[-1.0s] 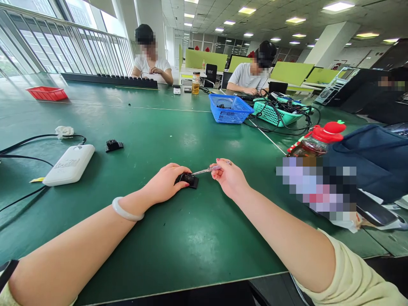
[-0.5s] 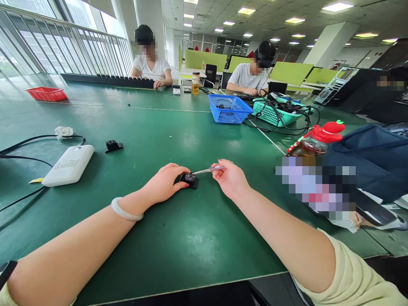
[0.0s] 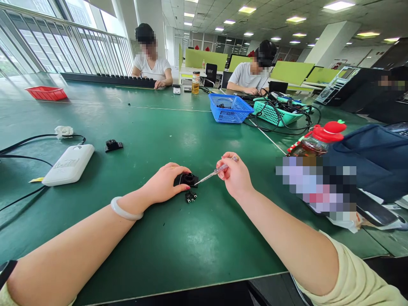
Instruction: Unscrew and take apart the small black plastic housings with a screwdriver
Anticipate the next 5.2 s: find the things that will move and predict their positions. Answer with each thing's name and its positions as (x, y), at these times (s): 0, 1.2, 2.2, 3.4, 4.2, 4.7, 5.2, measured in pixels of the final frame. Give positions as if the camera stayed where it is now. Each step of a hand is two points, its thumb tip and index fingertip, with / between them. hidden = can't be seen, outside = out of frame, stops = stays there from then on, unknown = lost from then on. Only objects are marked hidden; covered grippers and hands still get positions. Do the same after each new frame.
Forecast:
clear-handled screwdriver: (215, 172) (212, 168) (219, 167) stops
small black plastic housing: (189, 179) (190, 179) (189, 179) hidden (97, 153) (97, 154) (101, 158)
left hand: (190, 185)/(191, 175) (190, 184)/(192, 175) (192, 195)/(188, 174) (118, 157)/(109, 146) (89, 148)/(91, 144) (93, 152)/(92, 148) (105, 150)/(90, 150)
right hand: (220, 157)/(226, 157) (213, 167)/(212, 156) (225, 165)/(226, 154) (227, 160)/(228, 150) (226, 161)/(226, 150) stops

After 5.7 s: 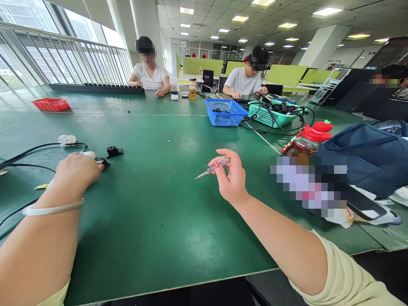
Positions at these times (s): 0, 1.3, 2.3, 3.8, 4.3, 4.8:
clear-handled screwdriver: (214, 169) (215, 170) hidden (204, 182) (201, 200) (212, 184)
small black plastic housing: (102, 162) (188, 181) stops
left hand: (105, 163)/(92, 165) (189, 187)/(195, 171) (185, 186)/(190, 177) stops
right hand: (216, 163)/(216, 153) (219, 166)/(218, 156) (192, 197)/(183, 202) (201, 183)/(200, 184) (186, 211)/(202, 208) (206, 176)/(210, 191)

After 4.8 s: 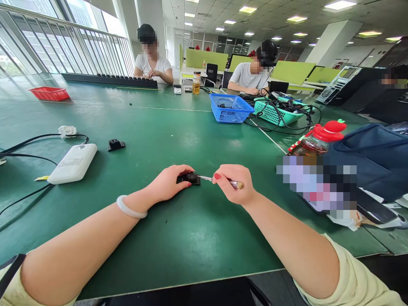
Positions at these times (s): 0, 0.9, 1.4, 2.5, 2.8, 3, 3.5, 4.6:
clear-handled screwdriver: (221, 181) (219, 168) (217, 167) (217, 169) (215, 174) (219, 172) (217, 166) (216, 167)
round black insert with metal pins: hidden hidden hidden hidden (193, 189) (195, 202) stops
right hand: (215, 173)/(218, 189) (223, 149)/(222, 165) (213, 154)/(220, 165) (214, 158)/(220, 166) (210, 162)/(218, 170) (215, 156)/(223, 168) (214, 156)/(219, 168) (209, 166)/(208, 172)

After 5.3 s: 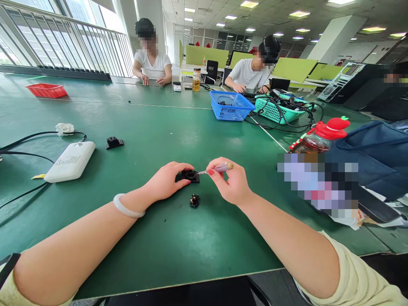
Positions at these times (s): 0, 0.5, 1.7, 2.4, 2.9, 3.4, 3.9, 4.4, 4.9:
clear-handled screwdriver: (215, 169) (218, 166) (222, 159) stops
small black plastic housing: (190, 176) (189, 174) (175, 165) hidden hidden hidden (106, 149) stops
flat black plastic cover: hidden (186, 162) (146, 171) hidden hidden hidden (95, 169) hidden hidden
left hand: (191, 180)/(194, 171) (181, 166)/(187, 159) (179, 164)/(180, 163) (129, 153)/(123, 152) (106, 157)/(113, 151) (111, 139)/(113, 133) (95, 140)/(98, 133) (100, 145)/(107, 140) (100, 150)/(108, 139)
right hand: (208, 169)/(207, 175) (213, 166)/(209, 168) (216, 157)/(215, 165) stops

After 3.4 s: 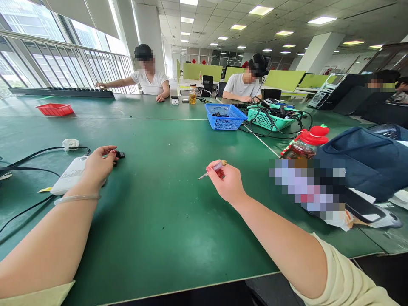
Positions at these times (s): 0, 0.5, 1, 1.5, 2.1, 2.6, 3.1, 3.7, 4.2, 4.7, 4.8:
left hand: (115, 152)/(117, 147) (101, 154)/(103, 148) (104, 159)/(111, 154) (104, 163)/(112, 152) (115, 154)/(103, 158) (113, 155)/(102, 162) (110, 157)/(97, 166) (110, 156)/(99, 165) (115, 158)/(98, 165) unknown

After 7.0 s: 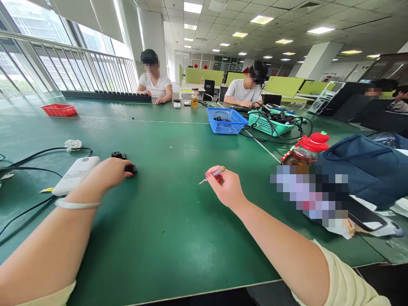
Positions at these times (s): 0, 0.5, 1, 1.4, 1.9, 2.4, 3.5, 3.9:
clear-handled screwdriver: (213, 175) (221, 173) (207, 187) (205, 197) (210, 188) (211, 191) (202, 209) (198, 212)
small black plastic housing: (130, 169) (193, 188) (190, 188) stops
left hand: (132, 171)/(133, 166) (192, 193)/(196, 185) (193, 193)/(197, 184) (193, 189)/(197, 182) (194, 190)/(197, 183) (192, 191)/(195, 180) (189, 190)/(195, 181) (188, 191)/(195, 181)
right hand: (208, 174)/(207, 181) (217, 170)/(215, 176) (201, 187)/(201, 192) (198, 195)/(200, 199) (202, 185)/(207, 194) (201, 190)/(208, 199) (191, 210)/(198, 211) (187, 211)/(196, 213)

